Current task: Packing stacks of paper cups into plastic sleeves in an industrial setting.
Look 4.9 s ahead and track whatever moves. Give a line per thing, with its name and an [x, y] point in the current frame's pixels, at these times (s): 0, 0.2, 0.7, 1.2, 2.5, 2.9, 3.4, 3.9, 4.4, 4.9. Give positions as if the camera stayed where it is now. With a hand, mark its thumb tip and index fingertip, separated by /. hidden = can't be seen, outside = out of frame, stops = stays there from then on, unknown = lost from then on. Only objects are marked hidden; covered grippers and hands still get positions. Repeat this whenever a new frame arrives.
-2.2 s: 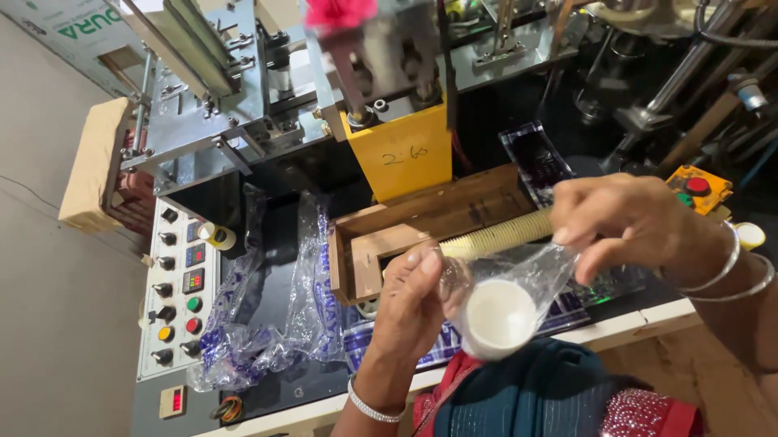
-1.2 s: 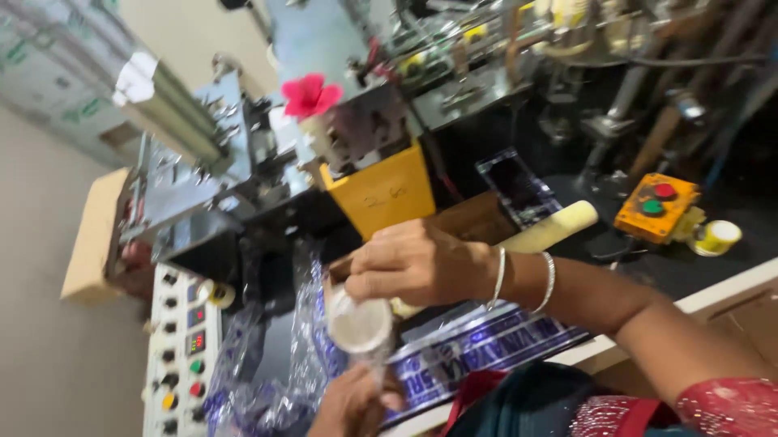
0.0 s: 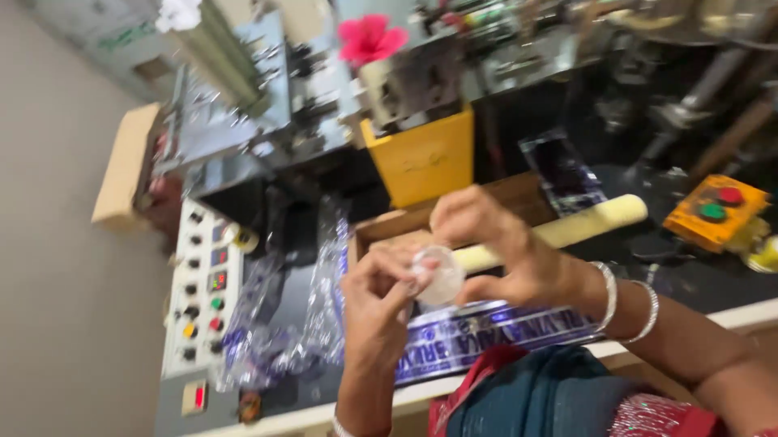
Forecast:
paper cup stack in clear sleeve: [435, 277] [440, 278] [448, 349] [387, 325] hidden hidden hidden hidden hidden hidden
long stack of yellow paper cups: [559, 233] [559, 233] [559, 233] [559, 233] [557, 219] [564, 233] [540, 215] [440, 206] [424, 210] [412, 216]
short stack of yellow paper cups: hidden hidden hidden hidden [435, 220] [445, 210] [410, 228] [453, 182] [453, 182] [447, 223]
left hand: [423, 276]/[410, 273] [420, 265]/[410, 260] [435, 329]/[426, 313] [410, 391]/[396, 337] [467, 265]/[457, 230] [484, 254]/[496, 211] [458, 257]/[458, 220] [438, 233]/[427, 198] [457, 226]/[475, 197] [434, 269]/[424, 228]
right hand: [446, 301]/[430, 251] [432, 333]/[414, 254] [455, 321]/[469, 321] [414, 240]/[407, 228] [506, 235]/[509, 208] [625, 177]/[640, 166] [601, 193]/[611, 175] [499, 220]/[515, 195] [502, 207]/[508, 198] [540, 224]/[545, 213]

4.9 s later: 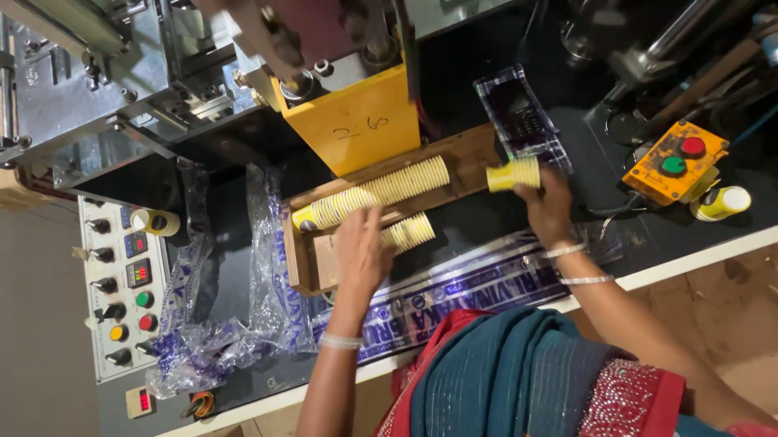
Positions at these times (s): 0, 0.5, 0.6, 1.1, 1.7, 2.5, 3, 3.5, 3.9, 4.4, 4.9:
long stack of yellow paper cups: [372, 194] [372, 194] [372, 194] [372, 194] [372, 194] [372, 194] [372, 194] [372, 194] [372, 194] [372, 194] [389, 193]
short stack of yellow paper cups: [401, 235] [377, 249] [379, 241] [388, 229] [398, 226] stops
clear plastic sleeve with blue print: [190, 261] [190, 261] [190, 261] [194, 297] [198, 360] [512, 187] [500, 192] [484, 206] [453, 208] [434, 253] [416, 228]
left hand: [395, 248]/[379, 205] [334, 276]/[322, 256] [290, 303]/[276, 280] [163, 334]/[150, 337] outside [169, 320]/[144, 332] [398, 275]/[397, 267] [340, 268]/[340, 269] [319, 266]/[324, 269] [315, 262]/[319, 263] [332, 218]/[329, 223]
right hand: [509, 184]/[513, 170] [445, 219]/[452, 196] [435, 228]/[436, 201] [428, 218]/[424, 189] [283, 299]/[233, 232] [504, 204]/[472, 184] [551, 123]/[547, 121] [568, 163]/[577, 147] [555, 150]/[564, 134] [528, 184]/[534, 162] [444, 203]/[442, 161]

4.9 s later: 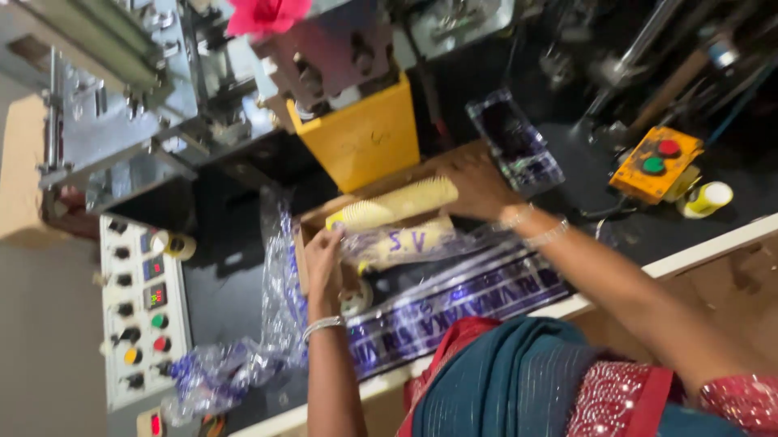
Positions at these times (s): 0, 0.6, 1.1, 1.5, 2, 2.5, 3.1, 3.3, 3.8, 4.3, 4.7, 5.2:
long stack of yellow paper cups: [393, 204] [476, 256] [461, 273] [483, 268] [489, 264] [497, 242] [560, 280] [577, 291] [509, 250] [392, 222] [346, 203] [343, 200]
clear plastic sleeve with blue print: [419, 242] [401, 217] [451, 191] [522, 133] [487, 177] [517, 204] [621, 259] [551, 220] [273, 383] [280, 397] [248, 342] [147, 302]
left hand: [340, 231]/[337, 237] [359, 184]/[354, 190] [369, 171]/[370, 171] [416, 206]/[416, 199] [406, 190]/[410, 181] [496, 318]/[501, 317] [570, 336]/[572, 348] [430, 216]/[435, 225] [144, 408]/[159, 403] [187, 416]/[193, 413] [122, 402]/[131, 393] outside/[12, 258]
right hand: [445, 212]/[442, 174] [460, 197]/[434, 209] [436, 219]/[416, 224] [471, 212]/[448, 214] [482, 212]/[453, 209] [501, 228]/[483, 217] [570, 255]/[540, 246] [602, 250]/[570, 245] [505, 213]/[475, 221] [385, 218]/[359, 199] [369, 206]/[338, 175] [194, 323]/[158, 274]

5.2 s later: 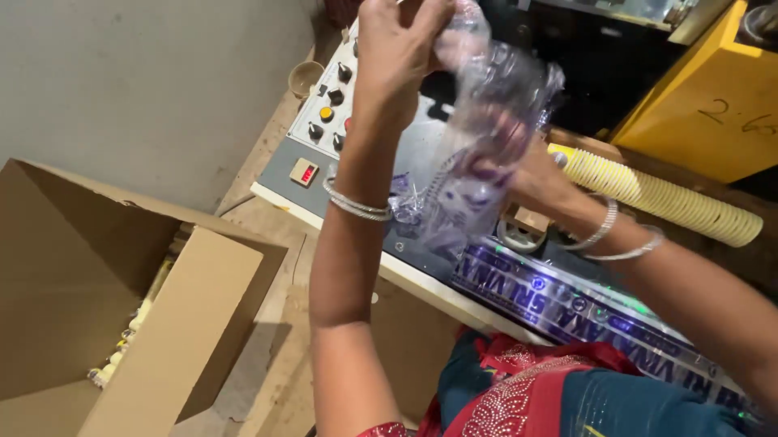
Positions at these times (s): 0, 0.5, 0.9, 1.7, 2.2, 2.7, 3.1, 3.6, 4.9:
long stack of yellow paper cups: [654, 197] [654, 197] [654, 197] [654, 197] [654, 197] [654, 197] [654, 197] [654, 197] [629, 208]
clear plastic sleeve with blue print: [486, 134] [478, 169] [455, 157] stops
clear plastic sleeve with blue print: hidden [406, 190] [411, 191] [556, 182] [631, 227] [650, 240] [665, 247] [640, 220] [619, 281]
left hand: outside/[435, 6] [381, 204]/[380, 188] [383, 208]/[386, 193] [453, 177]/[454, 173] [508, 229]/[501, 194] [608, 265]/[586, 244] [664, 289]/[660, 221] [663, 177]/[655, 166] [585, 190]/[566, 191]
right hand: [464, 175]/[465, 110] [449, 168]/[463, 120] [426, 178]/[420, 178] [708, 158]/[690, 174] outside [650, 270]/[647, 256] [764, 276]/[772, 282] [652, 275]/[638, 250] [741, 268]/[753, 236]

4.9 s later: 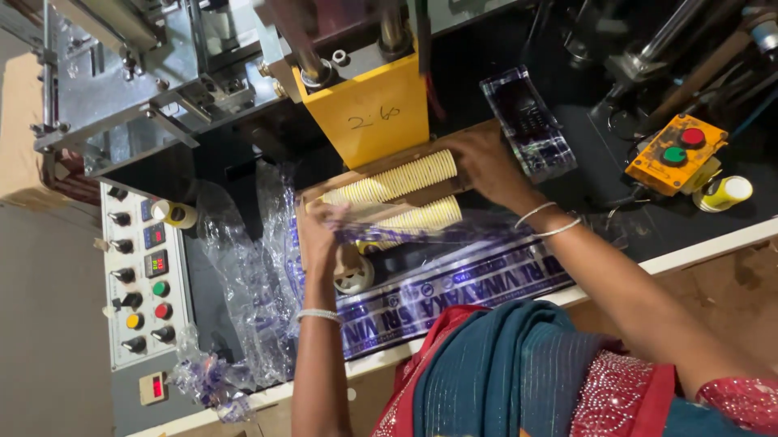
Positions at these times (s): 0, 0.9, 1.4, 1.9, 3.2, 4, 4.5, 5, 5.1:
long stack of yellow paper cups: [389, 185] [502, 240] [477, 260] [514, 242] [601, 241] [735, 257] [549, 276] [555, 225] [566, 234]
clear plastic sleeve with blue print: [438, 228] [428, 175] [468, 168] [515, 230] [622, 242] [730, 243] [554, 273] [560, 222] [577, 234]
left hand: [347, 204]/[343, 213] [380, 142]/[375, 144] [411, 159]/[412, 154] [529, 330]/[531, 324] [547, 196]/[554, 168] [563, 100]/[565, 130] [584, 235]/[587, 230] [556, 226]/[546, 217] [552, 238]/[539, 237]
right hand: [469, 164]/[453, 142] [499, 178]/[470, 189] [447, 206]/[433, 206] [529, 296]/[517, 282] [681, 199]/[674, 187] [676, 101]/[676, 86] [588, 202]/[565, 176] [552, 240]/[557, 221] [589, 272]/[597, 179]

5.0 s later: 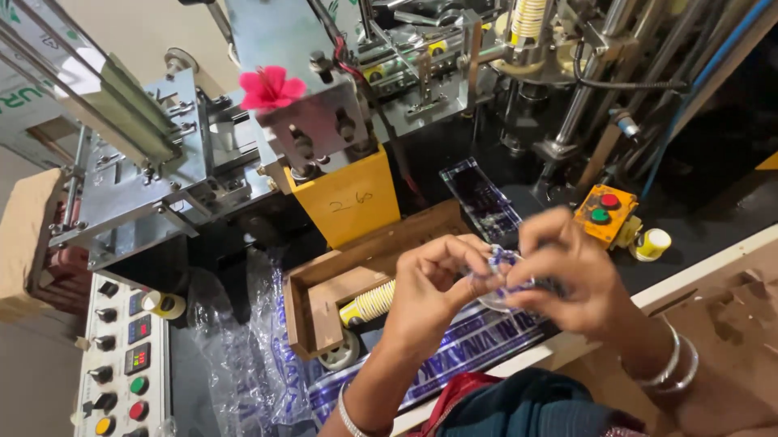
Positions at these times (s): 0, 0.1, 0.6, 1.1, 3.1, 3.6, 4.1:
long stack of yellow paper cups: [501, 282] [506, 286] [501, 353] [410, 321] hidden hidden hidden
short stack of yellow paper cups: [374, 302] [374, 302] [374, 302] [374, 302] [374, 302] [374, 302] [330, 234]
clear plastic sleeve with blue print: [501, 277] [508, 282] [504, 351] [414, 315] hidden hidden hidden
long stack of yellow paper cups: [529, 21] [529, 21] [529, 21] hidden outside [539, 31] [441, 235]
left hand: [497, 280]/[487, 273] [493, 288]/[481, 287] [485, 321]/[490, 307] [345, 407]/[317, 360] unknown
right hand: [499, 294]/[499, 276] [521, 311]/[515, 238] [510, 303]/[499, 288] [478, 239]/[470, 270] outside [522, 140]/[508, 122] [406, 267]/[412, 254]

